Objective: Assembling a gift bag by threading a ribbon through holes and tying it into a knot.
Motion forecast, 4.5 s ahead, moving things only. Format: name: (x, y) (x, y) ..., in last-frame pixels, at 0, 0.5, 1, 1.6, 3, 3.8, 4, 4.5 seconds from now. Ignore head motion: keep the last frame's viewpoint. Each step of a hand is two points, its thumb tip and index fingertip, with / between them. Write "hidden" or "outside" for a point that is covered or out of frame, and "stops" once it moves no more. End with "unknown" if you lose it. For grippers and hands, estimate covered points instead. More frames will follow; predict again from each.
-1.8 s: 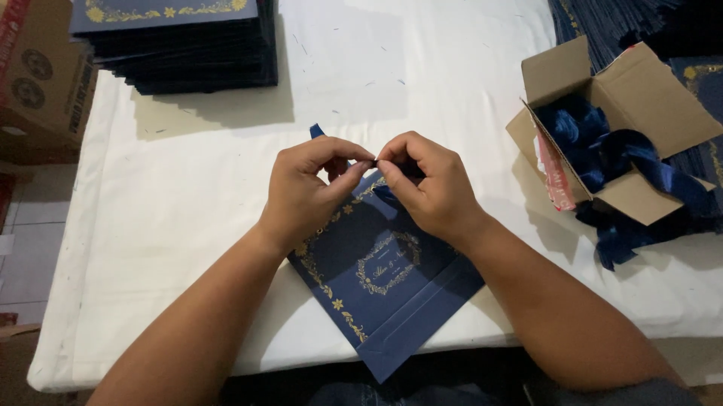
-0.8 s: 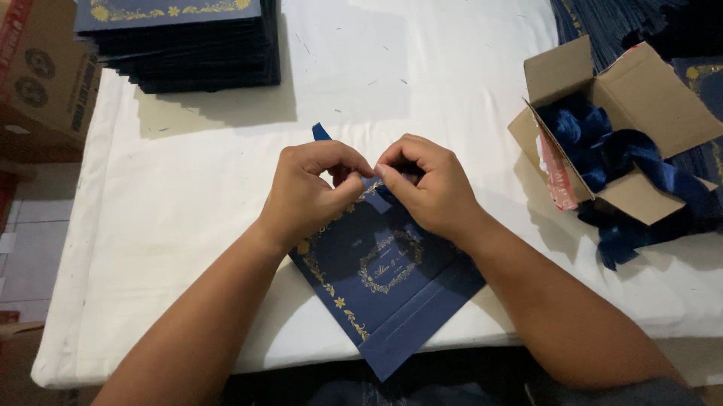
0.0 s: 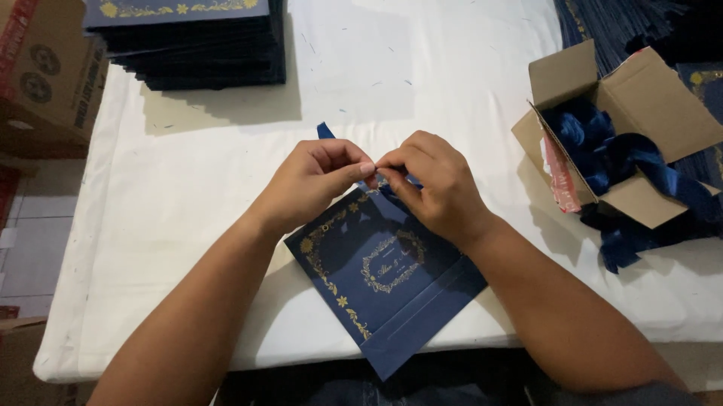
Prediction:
navy gift bag with gold floral print: (392, 264) (392, 265) (410, 249) (412, 250) (419, 264) (396, 285) stops
navy satin ribbon: (386, 186) (373, 181) (443, 185) (435, 180) (379, 206) (384, 219) (385, 222) (383, 215)
left hand: (377, 167)/(384, 171) (334, 212)/(320, 214) (356, 196)/(353, 207) (351, 202)/(367, 202) (301, 113)/(288, 91) (350, 181)/(338, 189) (355, 179)/(343, 187) (352, 170)/(341, 180)
right hand: (382, 164)/(380, 166) (381, 168)/(381, 168) (353, 204)/(357, 205) (364, 206)/(370, 208) (400, 157)/(395, 149) (399, 187)/(411, 190) (400, 172)/(411, 181) (405, 147)/(419, 156)

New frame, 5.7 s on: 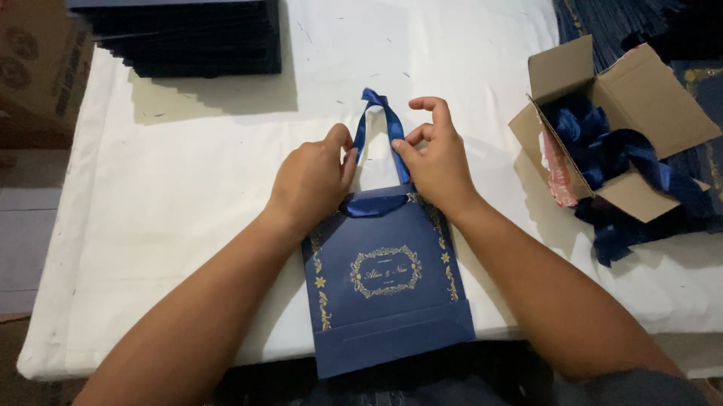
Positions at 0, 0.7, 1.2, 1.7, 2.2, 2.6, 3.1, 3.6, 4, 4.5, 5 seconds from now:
navy gift bag with gold floral print: (386, 274) (384, 264) (387, 262) (383, 262) (383, 262) (383, 262) (383, 262) (383, 262) (383, 262) (379, 258) (375, 243)
navy satin ribbon: (374, 204) (367, 198) (371, 192) (360, 190) (359, 189) (361, 191) (364, 169) (364, 167) (362, 167) (362, 155) (356, 152)
left hand: (350, 152)/(346, 152) (359, 99)/(358, 101) (340, 100)/(343, 94) (360, 117)/(353, 106) (353, 109)/(347, 107) (353, 110)/(349, 108) (346, 122)/(353, 111) (356, 140)/(361, 128) (352, 121)/(356, 121) (322, 91)/(330, 94) (303, 81)/(311, 85)
right hand: (401, 144)/(414, 108) (389, 99)/(397, 103) (371, 101)/(364, 110) (353, 113)/(365, 124) (347, 126)/(347, 122) (348, 122)/(350, 120) (353, 130)/(359, 127) (350, 140)/(356, 136) (347, 143)/(349, 139) (356, 133)/(362, 126) (354, 136)/(361, 131)

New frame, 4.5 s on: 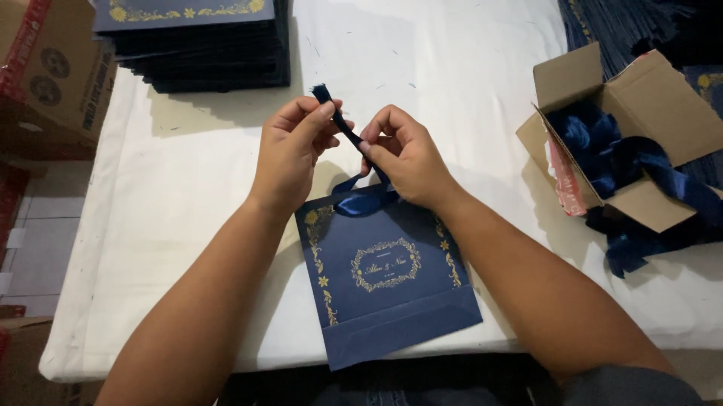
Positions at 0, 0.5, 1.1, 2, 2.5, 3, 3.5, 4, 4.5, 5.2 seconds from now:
navy gift bag with gold floral print: (386, 270) (382, 254) (379, 229) (363, 239) (360, 245) (359, 245) (360, 245) (364, 244) (364, 243) (370, 241)
navy satin ribbon: (368, 169) (364, 166) (357, 151) (353, 153) (349, 154) (348, 149) (358, 149) (354, 145) (353, 146) (367, 143)
left hand: (330, 106)/(338, 109) (312, 97)/(320, 100) (323, 104)/(323, 108) (337, 161)/(322, 73) (349, 148)/(334, 56) (350, 133)/(326, 56) (347, 139)/(363, 87) (350, 140)/(361, 87) (354, 131)/(343, 72) (362, 129)/(355, 82)
right hand: (364, 146)/(369, 140) (362, 149)/(369, 144) (380, 132)/(366, 139) (351, 154)/(357, 166) (361, 148)/(358, 158) (356, 147)/(356, 153) (374, 142)/(358, 147) (364, 138)/(373, 147) (364, 135)/(361, 132) (381, 132)/(377, 128)

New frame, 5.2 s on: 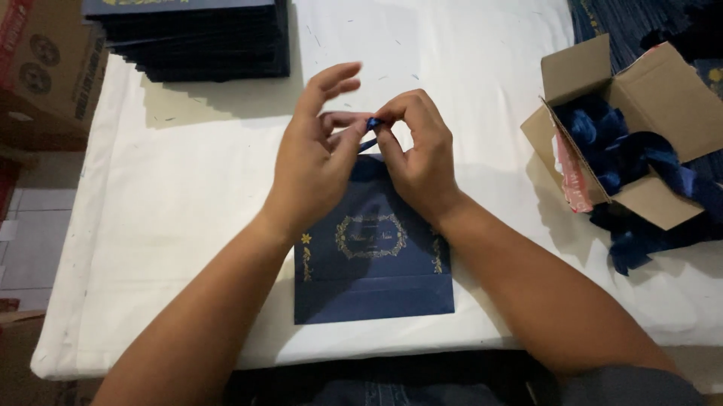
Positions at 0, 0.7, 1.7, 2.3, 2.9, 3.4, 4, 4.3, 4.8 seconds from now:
navy satin ribbon: (369, 135) (366, 138) (365, 135) (377, 123) (378, 140) (384, 142) (383, 146) (382, 142) (366, 139)
left hand: (364, 120)/(358, 71) (361, 121)/(364, 117) (359, 119)/(360, 116) (384, 141)/(390, 147) (375, 143)/(384, 142) (381, 154)/(387, 153) (382, 150)/(386, 148) (379, 151)/(386, 152) (365, 156)/(363, 132)
right hand: (383, 124)/(379, 120) (374, 126)/(377, 121) (373, 130)/(362, 137) (369, 119)/(366, 116) (379, 110)/(376, 107) (388, 103)/(382, 114) (371, 132)/(381, 101) (384, 113)/(384, 112) (363, 145)/(372, 128)

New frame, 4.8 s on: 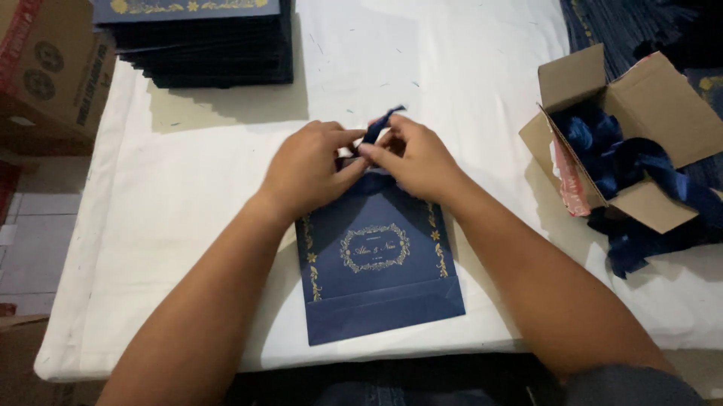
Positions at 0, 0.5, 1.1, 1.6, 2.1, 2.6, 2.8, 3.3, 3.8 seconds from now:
navy gift bag with gold floral print: (375, 250) (375, 255) (400, 252) (496, 262) (510, 298) (468, 292) (462, 299) (447, 247) (463, 127)
navy satin ribbon: (368, 144) (356, 165) (392, 131) (603, 266) (477, 347) (464, 325) (465, 344) (446, 259) (372, 46)
left hand: (368, 161)/(365, 137) (333, 188)/(305, 188) (362, 176)/(349, 174) (426, 318)/(414, 313) (449, 392)/(424, 393) (422, 381)/(420, 391) (451, 383)/(397, 382) (404, 265)/(384, 192) (327, 84)/(360, 88)
right hand: (365, 150)/(374, 134) (369, 150)/(366, 140) (383, 114)/(396, 106) (584, 243)/(661, 251) outside/(475, 352) outside/(441, 302) outside/(477, 309) (548, 329)/(691, 256) (469, 233)/(508, 202)

